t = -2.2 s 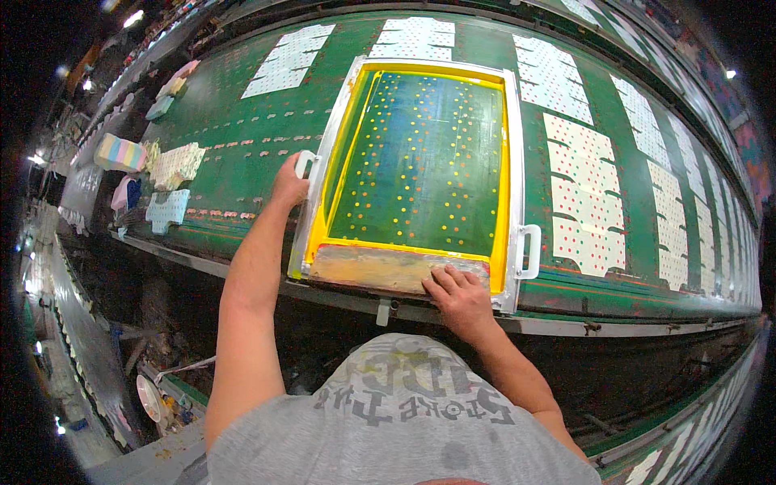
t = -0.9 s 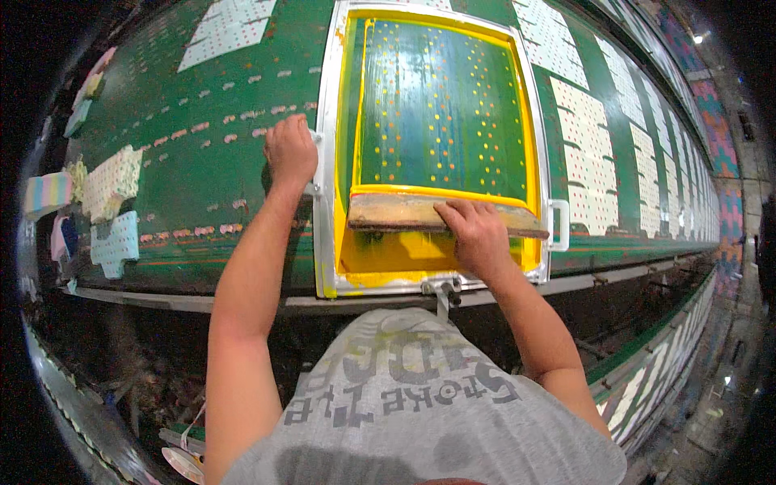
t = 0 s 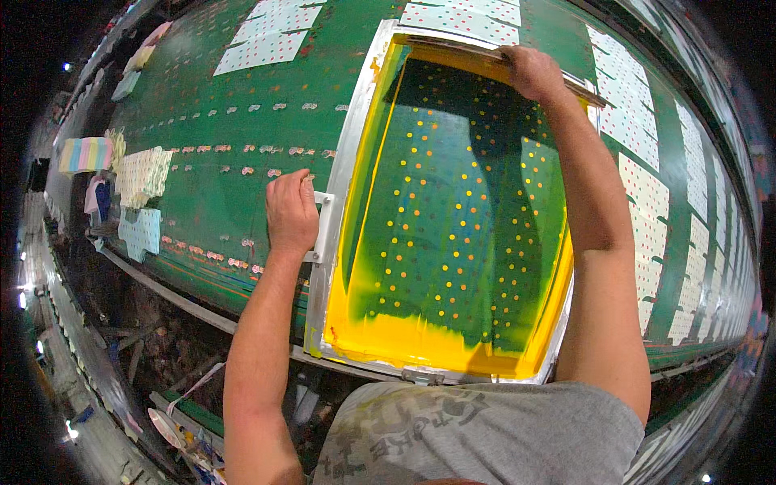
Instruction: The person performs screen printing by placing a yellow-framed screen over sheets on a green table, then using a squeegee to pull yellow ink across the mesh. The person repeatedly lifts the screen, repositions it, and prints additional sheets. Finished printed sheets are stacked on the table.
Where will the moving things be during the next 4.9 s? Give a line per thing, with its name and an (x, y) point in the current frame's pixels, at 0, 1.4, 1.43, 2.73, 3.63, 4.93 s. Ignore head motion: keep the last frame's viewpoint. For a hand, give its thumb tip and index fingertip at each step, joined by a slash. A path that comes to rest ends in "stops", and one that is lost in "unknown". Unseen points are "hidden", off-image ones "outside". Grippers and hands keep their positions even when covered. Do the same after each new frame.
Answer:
yellow-edged metal printing screen: (456, 200) (469, 220) (470, 217) (480, 224) (563, 233) (624, 261)
wooden squeegee: (504, 64) (457, 332) (455, 340) (449, 366) (449, 366) (585, 359)
left hand: (306, 182)/(305, 171) (323, 168)/(321, 168) (323, 168)/(321, 167) (307, 160)/(305, 169) (374, 145)/(369, 155) (578, 238)/(557, 232)
right hand: (515, 68)/(500, 52) (464, 337)/(453, 323) (461, 345)/(451, 332) (554, 341)/(579, 322) (622, 332)/(631, 314) (625, 378)/(632, 364)

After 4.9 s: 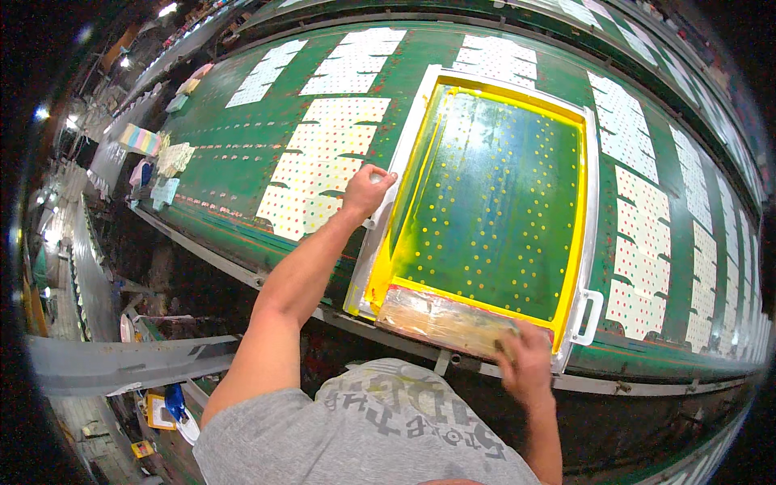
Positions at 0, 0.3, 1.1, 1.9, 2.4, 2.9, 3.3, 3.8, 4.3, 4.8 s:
yellow-edged metal printing screen: (487, 209) (486, 209) (492, 217) (490, 207) (483, 201) (486, 210) (487, 214) (494, 217) (493, 214) (503, 218)
wooden squeegee: (461, 327) (468, 329) (477, 335) (515, 149) (516, 107) (513, 135) (504, 211) (486, 312) (463, 327) (457, 331)
left hand: (394, 176)/(383, 177) (401, 180)/(386, 179) (392, 181)/(390, 173) (380, 189)/(378, 183) (378, 193)/(376, 187) (378, 190)/(375, 184) (382, 182)/(380, 174) (388, 178)/(386, 170) (377, 171)/(372, 168) (371, 173)/(363, 173)
right hand: (509, 352)/(513, 329) (499, 353)/(494, 336) (478, 345)/(467, 322) (513, 150)/(505, 141) (521, 109)/(510, 99) (517, 132)/(505, 124) (508, 214)/(498, 201) (480, 318)/(469, 302) (464, 355)/(458, 337) (577, 324)/(592, 300)

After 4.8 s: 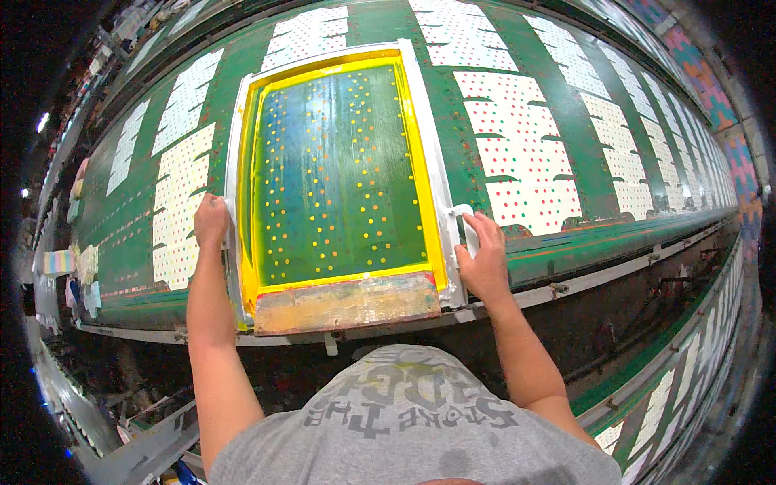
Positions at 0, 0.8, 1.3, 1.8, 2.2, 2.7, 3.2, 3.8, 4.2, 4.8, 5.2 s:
yellow-edged metal printing screen: (336, 179) (356, 164) (477, 144) (519, 152) (524, 157) (511, 158) (518, 157) (523, 162) (516, 155) (504, 153) (508, 155)
wooden squeegee: (347, 304) (347, 304) (347, 304) (347, 304) (347, 304) (523, 268) (539, 246) (530, 250) (503, 135) (478, 62) (479, 73)
left hand: (219, 198)/(216, 200) (221, 184)/(223, 188) (333, 147)/(326, 148) (411, 152)/(401, 153) (421, 157)/(404, 157) (416, 168)/(400, 153) (425, 188)/(413, 175) (431, 184)/(414, 173) (417, 194)/(404, 182) (412, 202)/(400, 192) (411, 201)/(399, 191)
right hand: (460, 247)/(464, 217) (485, 224)/(486, 198) (575, 206)/(575, 192) (609, 212)/(606, 200) (611, 224)/(612, 208) (572, 284)/(567, 266) (565, 254)/(549, 243) (556, 254)/(543, 236) (529, 138)/(512, 124) (499, 62)/(485, 49) (508, 67)/(489, 60)

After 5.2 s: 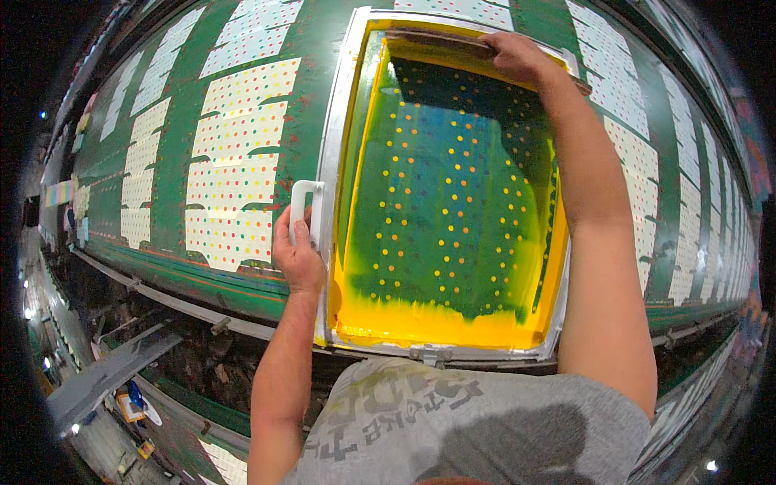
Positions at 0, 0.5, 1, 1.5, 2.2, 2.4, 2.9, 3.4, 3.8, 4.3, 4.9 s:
yellow-edged metal printing screen: (451, 179) (456, 200) (458, 208) (468, 200) (461, 195) (465, 196) (553, 205) (603, 215) (612, 218) (621, 236) (628, 232)
wooden squeegee: (490, 55) (490, 154) (474, 257) (418, 256) (413, 284) (413, 284) (413, 284) (413, 284) (413, 284) (599, 330) (617, 321)
left hand: (299, 221)/(294, 205) (307, 206)/(302, 190) (315, 198)/(303, 181) (300, 193)/(289, 185) (295, 200)/(289, 196) (295, 202)/(289, 198) (341, 191)/(338, 186) (516, 223)/(509, 218) (539, 232)/(533, 231) (532, 231)/(526, 228) (552, 233)/(537, 216)
right hand: (501, 57)/(478, 42) (493, 192)/(467, 171) (460, 331)/(444, 314) (452, 360)/(437, 347) (563, 301)/(573, 278) (569, 303)/(578, 280) (621, 297)/(630, 278) (653, 295)/(656, 282) (658, 296)/(660, 284) (617, 349)/(618, 338) (622, 333)/(618, 319)

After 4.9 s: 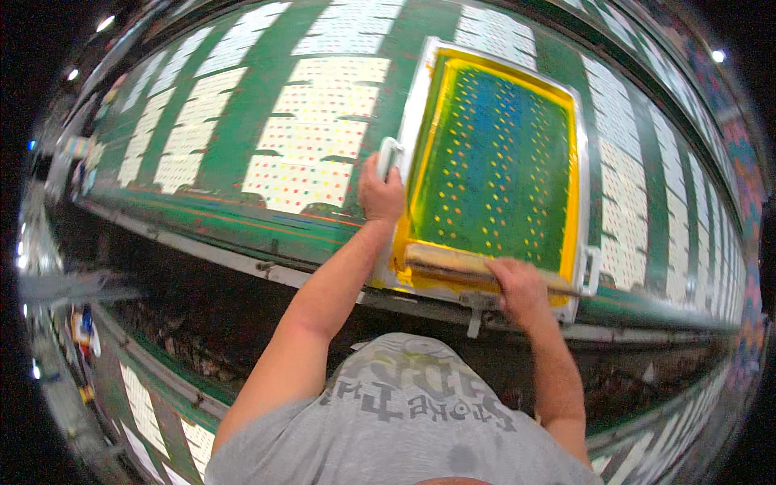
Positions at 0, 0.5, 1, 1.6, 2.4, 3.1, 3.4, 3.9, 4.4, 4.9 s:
wooden squeegee: (492, 269) (486, 279) (511, 151) (514, 74) (515, 108) (499, 271) (500, 272) (491, 290) (445, 282) (445, 282)
left hand: (393, 169)/(376, 155) (395, 163)/(379, 147) (384, 169)/(372, 155) (377, 179)/(365, 163) (375, 175)/(363, 159) (356, 169)/(343, 154) (261, 185)/(282, 173) (185, 241)/(211, 213) (161, 262)/(176, 224) (326, 290)/(340, 287)
right hand: (505, 288)/(491, 265) (502, 299)/(487, 270) (516, 165)/(503, 146) (517, 78)/(505, 66) (526, 114)/(507, 100) (509, 273)/(494, 256) (510, 285)/(496, 264) (504, 310)/(489, 279) (471, 245)/(449, 233) (334, 221)/(311, 217)

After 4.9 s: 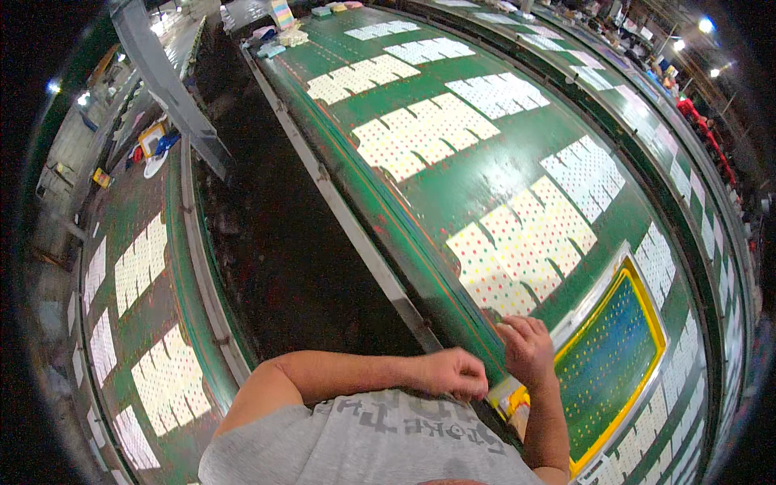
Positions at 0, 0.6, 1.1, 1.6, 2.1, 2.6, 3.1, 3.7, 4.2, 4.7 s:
cream polka-dot fabric piece: (394, 67) (394, 67) (394, 67) (394, 67) (394, 67) (394, 67) (400, 76) (387, 67) (303, 89) (291, 99)
left hand: (479, 389)/(482, 391) (342, 274)/(361, 281) (312, 193)/(323, 201) (304, 127)/(312, 128) (309, 81)/(313, 78) (312, 77)/(310, 68) (308, 77)/(308, 69) (311, 76)/(311, 68) (305, 87)/(309, 84) (291, 91)/(301, 88)
right hand: (510, 341)/(501, 327) (415, 226)/(421, 203) (426, 235)/(439, 214) (397, 146)/(408, 131) (355, 103)/(355, 97) (405, 80)/(407, 79) (432, 83)/(434, 85) (386, 77)/(387, 76) (295, 77)/(300, 79) (301, 100)/(303, 103)

